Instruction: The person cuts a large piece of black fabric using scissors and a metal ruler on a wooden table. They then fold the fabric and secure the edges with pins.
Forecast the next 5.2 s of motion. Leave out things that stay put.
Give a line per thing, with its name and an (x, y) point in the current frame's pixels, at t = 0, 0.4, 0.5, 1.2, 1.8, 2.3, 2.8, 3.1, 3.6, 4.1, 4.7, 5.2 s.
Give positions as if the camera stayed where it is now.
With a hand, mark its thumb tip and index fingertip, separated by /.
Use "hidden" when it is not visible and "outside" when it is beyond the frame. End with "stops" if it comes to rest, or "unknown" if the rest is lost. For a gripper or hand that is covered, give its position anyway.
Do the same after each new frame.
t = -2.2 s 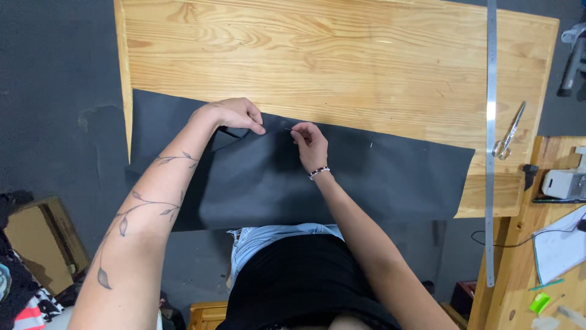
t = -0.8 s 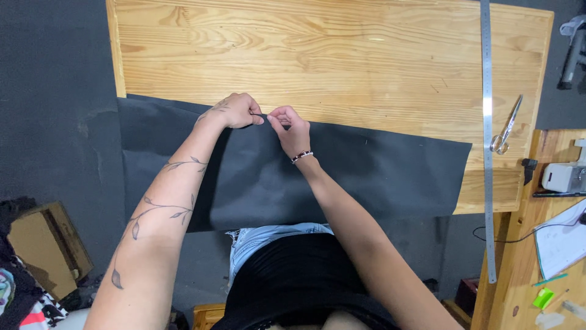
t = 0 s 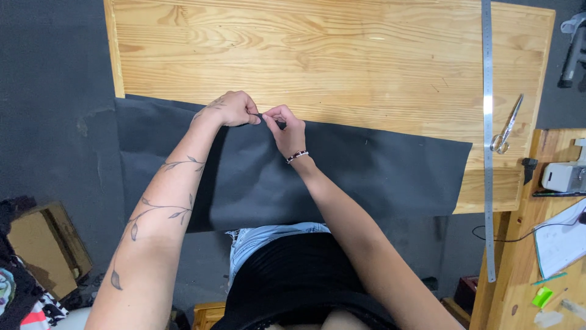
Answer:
small sewing pin: hidden hidden hidden hidden hidden (263, 98) (193, 111) (189, 113) (188, 114) hidden hidden hidden
left hand: (258, 123)/(258, 120) (256, 123)/(256, 120) (256, 122)/(256, 120) (256, 132)/(258, 122) (185, 117)/(183, 107) (175, 113)/(171, 105) (172, 110)/(170, 106) (174, 114)/(176, 110) (173, 112)/(183, 110) (169, 96)/(179, 103) (264, 118)/(264, 116) (242, 117)/(242, 114)
right hand: (264, 116)/(265, 115) (261, 117)/(261, 116) (260, 117)/(259, 116) (259, 125)/(259, 121) (314, 111)/(318, 105) (261, 104)/(268, 103) (194, 116)/(195, 113) (191, 116)/(191, 113) (188, 116)/(195, 110) (226, 136)/(231, 131) (355, 154)/(361, 155) (381, 154)/(391, 142)

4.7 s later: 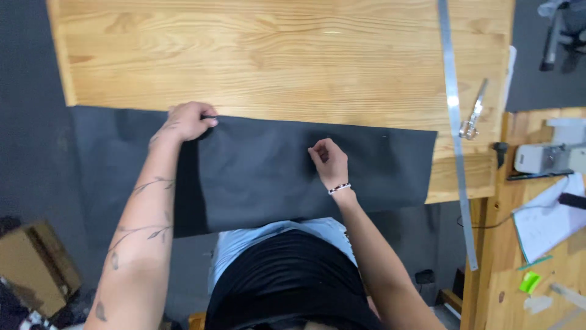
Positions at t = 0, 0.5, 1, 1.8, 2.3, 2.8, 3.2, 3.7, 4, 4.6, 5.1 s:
large black fabric piece: (256, 171) (246, 172) (247, 171) (253, 170) (252, 170) (251, 171) (251, 170) (251, 170) (251, 171) (244, 171) (241, 174)
small sewing pin: (314, 135) (314, 135) (314, 135) (311, 120) (327, 119) (323, 118) (318, 118) (314, 119) (312, 119) (309, 130) (309, 130)
left hand: (214, 120)/(215, 118) (193, 121)/(194, 118) (283, 130)/(274, 120) (310, 134)/(304, 117) (316, 122)/(313, 120) (314, 122)/(314, 120) (311, 122)/(309, 120) (312, 126)/(310, 120) (310, 129)/(310, 121) (282, 128)/(280, 119) (185, 124)/(184, 121)
right hand: (309, 149)/(315, 150) (337, 148)/(345, 134) (321, 131)/(324, 128) (313, 121)/(314, 121) (332, 118)/(332, 117) (328, 117)/(329, 117) (323, 117)/(324, 118) (318, 116)/(320, 117) (316, 115)/(317, 116) (317, 126)/(319, 113) (315, 124)/(318, 112)

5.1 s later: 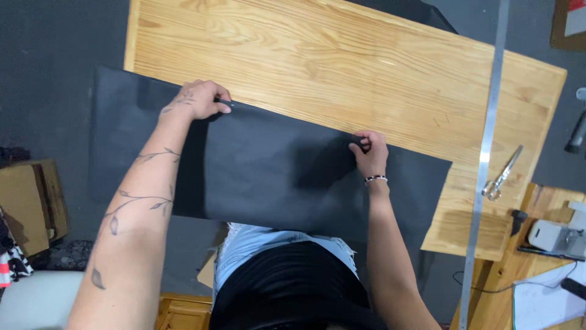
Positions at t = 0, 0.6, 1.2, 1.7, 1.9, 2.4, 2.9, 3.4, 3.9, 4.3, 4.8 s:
large black fabric piece: (266, 170) (254, 165) (250, 165) (249, 164) (249, 164) (249, 164) (249, 164) (250, 164) (251, 166) (248, 167) (242, 168)
small sewing pin: (232, 106) (228, 106) (234, 102) (224, 99) (223, 99) (222, 99) (219, 99) (220, 100) (217, 105) (212, 110) (211, 112)
left hand: (228, 108)/(228, 104) (222, 109)/(225, 105) (218, 107)/(217, 106) (216, 105)/(216, 105) (216, 104)/(217, 104) (214, 105)/(215, 104) (216, 106)/(214, 106) (209, 117)/(211, 106) (211, 114)/(218, 108) (186, 107)/(184, 99) (143, 103)/(151, 100)
right hand: (349, 142)/(356, 132) (228, 109)/(234, 110) (239, 96)/(241, 101) (228, 93)/(231, 95) (226, 94)/(230, 97) (229, 92)/(230, 94) (223, 95)/(226, 97) (225, 97)/(228, 100) (220, 104)/(224, 104) (220, 99)/(220, 98) (151, 109)/(157, 105)

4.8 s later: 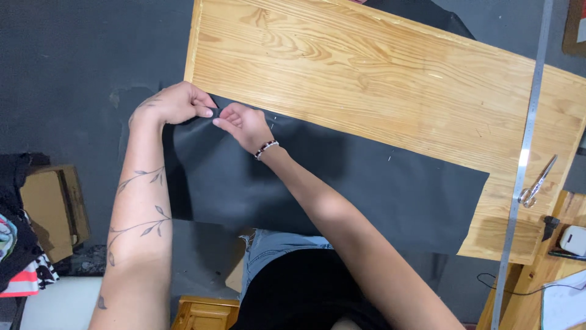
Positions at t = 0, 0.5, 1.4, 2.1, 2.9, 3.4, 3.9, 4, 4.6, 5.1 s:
large black fabric piece: (302, 179) (307, 180) (316, 181) (315, 184) (310, 195) (312, 195) (312, 195) (313, 195) (320, 193) (323, 190)
small sewing pin: (216, 117) (267, 124) (309, 146) (290, 134) (246, 165) (252, 171) (248, 166) (247, 167) hidden hidden
left hand: (210, 116)/(215, 112) (217, 118)/(213, 111) (266, 136)/(261, 130) (198, 141)/(193, 132) (229, 162)/(223, 165) (239, 166)/(232, 168) (236, 165)/(233, 165) (237, 166)/(237, 167) (232, 154)/(235, 156) (227, 129)/(231, 132)
right hand: (218, 122)/(222, 118) (272, 127)/(273, 129) (311, 147)/(315, 147) (296, 137)/(298, 136) (250, 176)/(255, 175) (253, 169)/(257, 165) (250, 164)/(250, 161) (249, 165)/(250, 161) (299, 154)/(301, 133) (397, 155)/(400, 144)

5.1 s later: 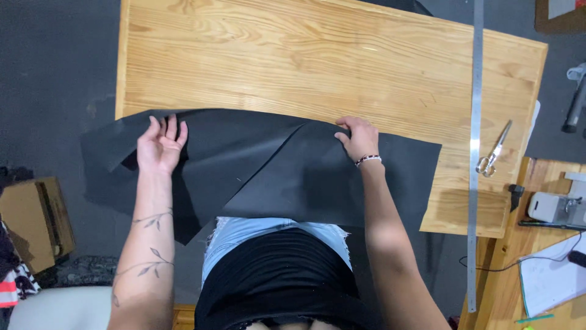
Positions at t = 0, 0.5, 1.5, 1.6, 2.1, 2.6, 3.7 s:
large black fabric piece: (261, 172) (254, 165) (242, 175) (244, 175) (247, 179) (244, 175) (240, 175)
small sewing pin: hidden (433, 98) (433, 98) (433, 98) (368, 124) (292, 154) (285, 157)
left hand: (154, 116)/(160, 119) (139, 103)/(171, 105) (283, 152)/(275, 160) (283, 153)/(275, 159) (285, 154)/(275, 150) (285, 156)/(282, 156) (277, 151)/(273, 156)
right hand: (336, 134)/(337, 123) (328, 140)/(326, 140) (398, 116)/(397, 119) (410, 108)/(416, 108) (407, 105)/(413, 107) (294, 157)/(293, 152) (285, 156)/(299, 146)

